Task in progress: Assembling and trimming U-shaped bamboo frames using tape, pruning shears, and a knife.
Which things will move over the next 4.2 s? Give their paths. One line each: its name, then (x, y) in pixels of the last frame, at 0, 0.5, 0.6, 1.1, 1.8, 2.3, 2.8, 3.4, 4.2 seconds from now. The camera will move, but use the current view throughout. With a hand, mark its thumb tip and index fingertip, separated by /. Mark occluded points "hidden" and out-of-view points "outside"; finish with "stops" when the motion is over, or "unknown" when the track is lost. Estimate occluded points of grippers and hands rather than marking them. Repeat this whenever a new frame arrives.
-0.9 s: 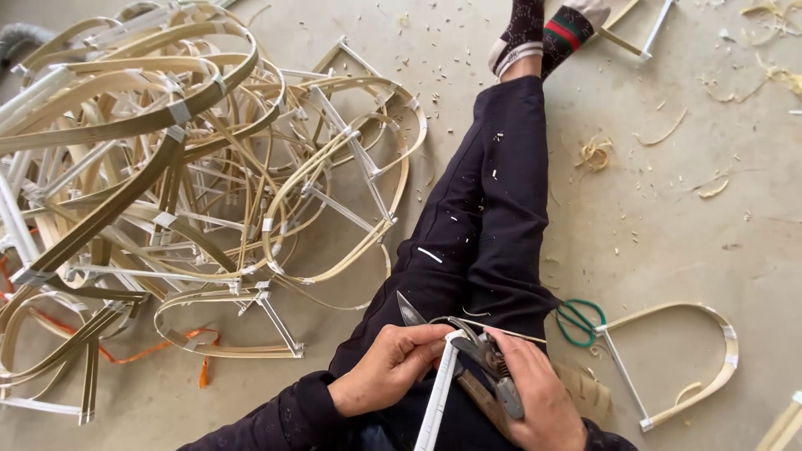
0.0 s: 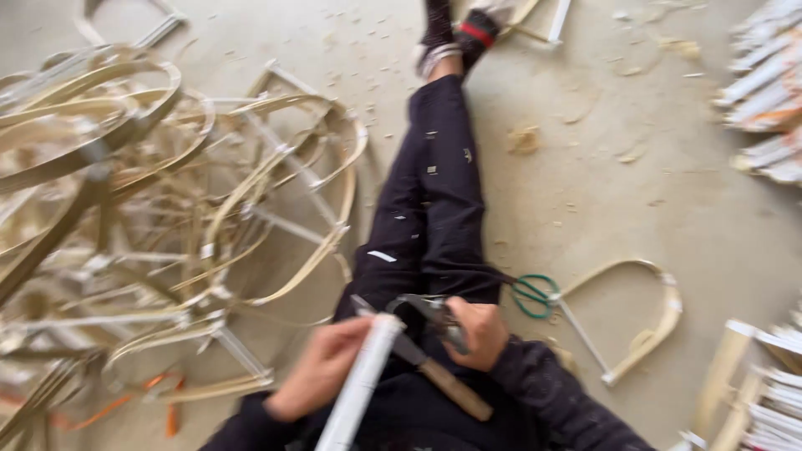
U-shaped bamboo frame with white crossbar: (357, 391) hidden hidden hidden outside stops
U-shaped bamboo frame with white crossbar: (620, 316) (620, 316) (627, 310) (594, 244) (400, 339) (363, 292) (437, 304) (410, 352) (373, 387)
red-handled pruning shears: (436, 319) (418, 340) (418, 340) (418, 340) (418, 340) (418, 340) (418, 340) (418, 340) (457, 309)
right hand: (441, 334)/(444, 309) (515, 298)/(528, 273) (557, 305)/(571, 289) (603, 294)/(607, 281) (420, 332)/(410, 306) (422, 340)/(408, 300) (437, 288)/(423, 276) (402, 346)/(395, 344) (453, 349)/(448, 286)

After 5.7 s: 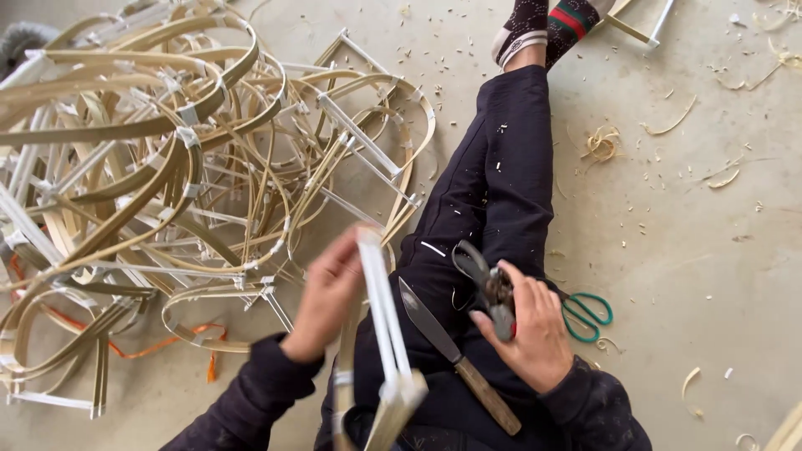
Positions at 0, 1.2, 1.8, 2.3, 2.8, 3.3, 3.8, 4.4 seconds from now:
U-shaped bamboo frame with white crossbar: (378, 351) (522, 289) (488, 305) (550, 384) (498, 402) (541, 394) (498, 382) (457, 394)
red-handled pruning shears: (494, 294) (478, 274) stops
wooden-handled knife: (459, 358) (484, 367) (471, 396) (448, 411) (497, 401) (436, 418) (437, 413) (491, 384)
left hand: (367, 259)/(378, 233) (417, 343)/(421, 310) (431, 327)/(454, 318) (440, 343)/(463, 346) (393, 368)/(415, 371) (424, 350)/(445, 359) (405, 358)/(425, 363) (356, 377)/(374, 383)
right hand: (478, 316)/(501, 267) (476, 319)/(449, 304) (475, 382)/(461, 329) (452, 418)/(445, 363) (486, 405)/(484, 358) (438, 423)/(432, 370) (446, 413)/(447, 361) (493, 387)/(487, 354)

